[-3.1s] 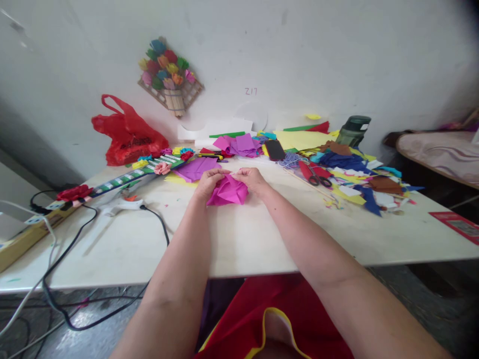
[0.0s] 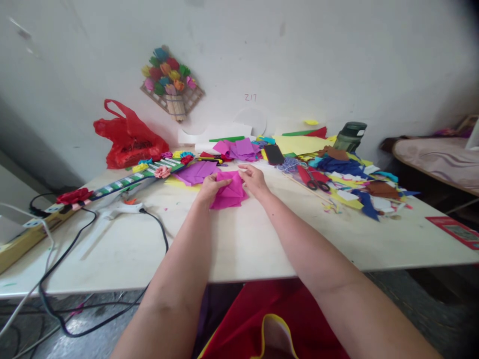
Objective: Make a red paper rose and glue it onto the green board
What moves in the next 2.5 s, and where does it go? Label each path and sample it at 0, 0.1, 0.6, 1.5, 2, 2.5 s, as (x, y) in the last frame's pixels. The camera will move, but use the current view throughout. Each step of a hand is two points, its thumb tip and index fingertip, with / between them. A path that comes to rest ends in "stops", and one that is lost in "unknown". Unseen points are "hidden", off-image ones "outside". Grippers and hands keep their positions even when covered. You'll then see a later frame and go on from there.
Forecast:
right hand: (237, 172)/(236, 171) (236, 174)/(237, 173) (234, 182)/(242, 181) (236, 191)/(238, 190) (237, 193)/(238, 189) (237, 188)/(239, 183)

